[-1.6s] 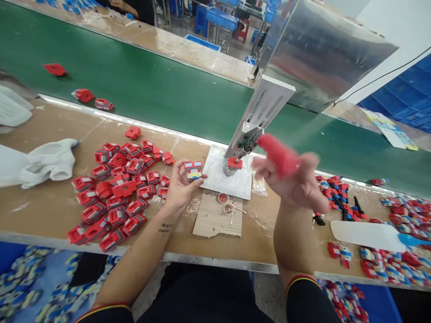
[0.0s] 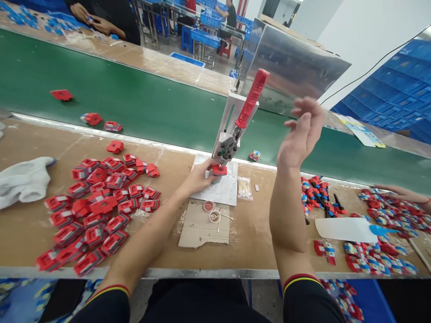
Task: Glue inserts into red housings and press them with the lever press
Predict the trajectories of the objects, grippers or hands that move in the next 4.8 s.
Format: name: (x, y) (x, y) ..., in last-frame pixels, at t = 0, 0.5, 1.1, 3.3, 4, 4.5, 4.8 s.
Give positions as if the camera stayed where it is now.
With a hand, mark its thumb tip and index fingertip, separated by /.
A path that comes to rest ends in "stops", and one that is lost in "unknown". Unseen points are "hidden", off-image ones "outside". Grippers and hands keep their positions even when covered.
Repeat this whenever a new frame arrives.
red press lever handle: (253, 99) (248, 164) (222, 172) stops
red housing with grey stripes: (113, 127) (113, 127) (113, 127) (168, 139) (191, 192) (189, 199) (194, 204)
wooden cotton swab: (226, 216) (226, 216) (226, 216) (226, 216) (218, 215) (219, 212) (211, 203)
left hand: (216, 177)/(219, 166) (216, 176)/(219, 167) (217, 177)/(219, 167) (174, 140)/(172, 136) (198, 201)/(197, 185) (204, 210)/(204, 196) (206, 215)/(206, 201)
right hand: (299, 118)/(299, 101) (226, 171)/(228, 160) (230, 192)/(236, 184) (257, 225)/(254, 229) (214, 217)/(211, 220) (222, 211)/(219, 212) (218, 203)/(218, 202)

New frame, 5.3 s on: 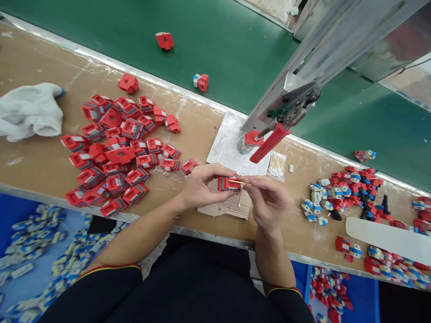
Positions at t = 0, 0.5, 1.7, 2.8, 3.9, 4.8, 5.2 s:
red housing with grey stripes: (229, 184) (227, 184) (224, 177) (229, 181) (222, 171) (218, 165) (222, 156)
red housing with blue-white insert: (201, 82) (201, 82) (201, 82) (201, 82) hidden (299, 121) (316, 133)
wooden cotton swab: (239, 182) (244, 182) (250, 191) (238, 186) (248, 192) stops
left hand: (234, 192)/(237, 177) (233, 191)/(235, 177) (230, 183)/(232, 171) (231, 187)/(238, 176) (224, 176)/(226, 163) (224, 171)/(221, 157) (229, 164)/(224, 147)
right hand: (246, 185)/(248, 183) (251, 186)/(254, 183) (256, 192)/(251, 194) (248, 185)/(247, 186) (293, 141)/(288, 136) (284, 126)/(295, 116) (320, 121)/(329, 114)

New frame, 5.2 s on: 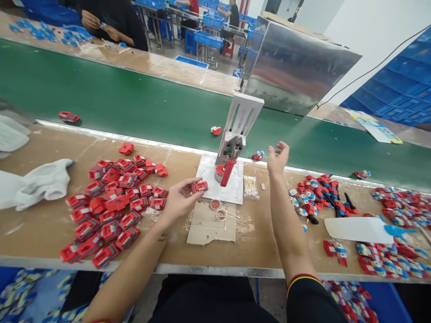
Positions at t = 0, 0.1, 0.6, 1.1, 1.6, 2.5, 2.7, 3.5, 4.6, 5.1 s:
red press lever handle: (228, 172) (228, 172) (228, 172) (229, 172) (260, 99) (258, 95) stops
red housing with blue-white insert: (221, 170) (221, 170) (221, 170) (221, 170) (221, 170) (253, 151) (253, 153) (258, 161) stops
red housing with grey stripes: (200, 187) (205, 177) (209, 158) (205, 159) (205, 163) (204, 167) (210, 168) (209, 177) (211, 193) (212, 190)
white and blue insert: hidden hidden hidden hidden hidden hidden hidden (287, 216) (229, 191) (222, 195)
left hand: (206, 191)/(202, 180) (210, 182)/(207, 171) (215, 165)/(212, 153) (211, 163)/(210, 154) (213, 166)/(212, 158) (211, 172)/(210, 162) (214, 173)/(214, 163) (216, 182)/(212, 171) (206, 181)/(220, 185) (208, 188)/(221, 184)
right hand: (267, 149)/(273, 143) (260, 161)/(257, 157) (224, 197)/(218, 184) (221, 202)/(215, 191) (256, 165)/(278, 100) (250, 152)/(255, 151) (252, 148)/(254, 146) (283, 219)/(283, 212) (224, 203)/(232, 185) (223, 188)/(228, 198)

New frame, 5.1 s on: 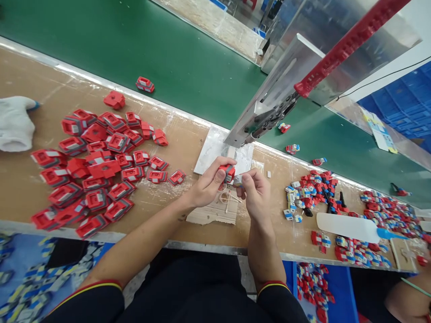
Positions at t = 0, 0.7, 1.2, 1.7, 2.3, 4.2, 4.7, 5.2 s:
red press lever handle: (350, 43) (350, 43) (350, 43) (365, 57) (261, 165) (282, 164) (246, 152) (247, 154)
red housing with grey stripes: (227, 173) (225, 175) (228, 145) (238, 148) (237, 151) hidden hidden hidden
white and blue insert: (238, 180) (230, 179) hidden hidden hidden hidden hidden hidden
left hand: (225, 171)/(237, 167) (237, 190)/(232, 165) (226, 156)/(231, 142) (233, 158)/(235, 146) (236, 158)/(239, 150) unknown
right hand: (245, 174)/(242, 185) (236, 174)/(232, 185) (318, 79)/(366, 29) (362, 53)/outside (264, 179)/(264, 184) (294, 199)/(275, 200) (249, 165)/(248, 178) (260, 175)/(257, 177)

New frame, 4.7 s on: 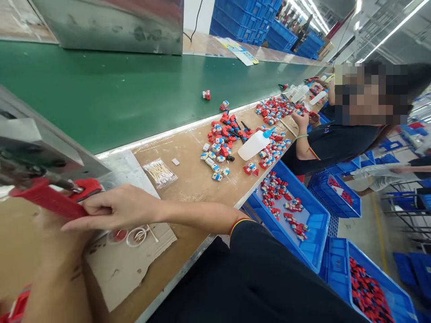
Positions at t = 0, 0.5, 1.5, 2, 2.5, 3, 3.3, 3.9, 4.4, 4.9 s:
red housing with grey stripes: hidden hidden hidden hidden hidden hidden (41, 145) (61, 255) (62, 257) (75, 255)
wooden cotton swab: (157, 221) (157, 221) (157, 221) (157, 221) (157, 221) (157, 221) (157, 221) (157, 221) (139, 232) (136, 233)
right hand: (54, 225)/(116, 212) (113, 204)/(130, 199) (83, 177)/(104, 187) (84, 176)/(104, 188) (82, 177)/(98, 188) (126, 128)/(126, 132) (125, 124)/(127, 120) (137, 252)/(116, 232) (122, 244)/(121, 251) (125, 245)/(120, 254)

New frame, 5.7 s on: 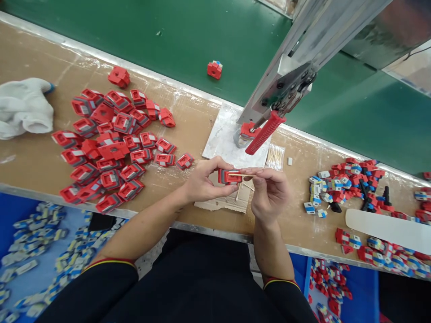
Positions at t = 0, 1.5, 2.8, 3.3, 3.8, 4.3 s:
right hand: (255, 175)/(254, 177) (260, 178)/(260, 176) (256, 177)/(252, 180) (260, 178)/(256, 179) (259, 177)/(254, 179) (256, 182)/(249, 187)

